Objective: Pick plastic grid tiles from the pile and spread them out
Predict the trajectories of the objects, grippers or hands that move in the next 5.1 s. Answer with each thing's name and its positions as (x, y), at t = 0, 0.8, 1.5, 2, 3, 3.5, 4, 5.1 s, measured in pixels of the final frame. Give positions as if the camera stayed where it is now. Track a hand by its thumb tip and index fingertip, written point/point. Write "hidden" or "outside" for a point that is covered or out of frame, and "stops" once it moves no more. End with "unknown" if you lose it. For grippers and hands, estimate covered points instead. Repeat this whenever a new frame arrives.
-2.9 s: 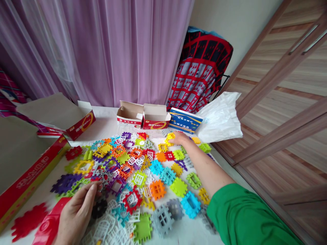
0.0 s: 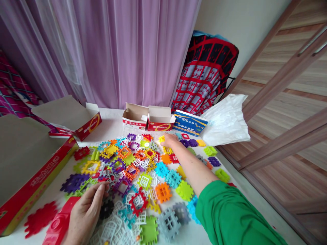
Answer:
yellow grid tile: (162, 139) (175, 140) stops
yellow open-frame tile: (167, 150) (167, 150) (167, 150) (167, 150) (167, 150) (151, 152) (168, 149) (169, 149)
right hand: (160, 144)/(163, 135) (174, 145)/(177, 138) (180, 146)/(172, 138) (178, 148)/(172, 139) (178, 149)/(171, 138) (149, 158)/(151, 152) (166, 152)/(172, 149) (213, 162)/(212, 162)

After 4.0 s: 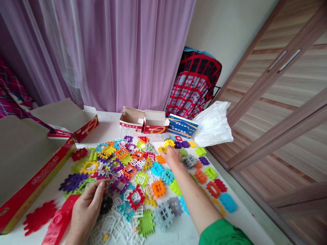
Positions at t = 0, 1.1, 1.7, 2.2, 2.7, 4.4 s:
mustard yellow lattice tile: (202, 195) (202, 195) (202, 195) (201, 190) (198, 188) hidden
right hand: (161, 152)/(166, 150) (202, 160)/(201, 160) (211, 186)/(208, 185) (199, 195)/(202, 186) (200, 198)/(199, 188) unknown

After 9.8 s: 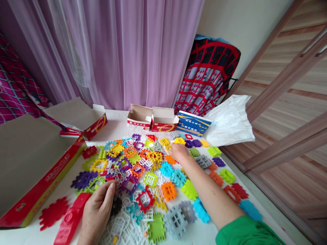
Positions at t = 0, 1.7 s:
mustard yellow lattice tile: (155, 157) (172, 147)

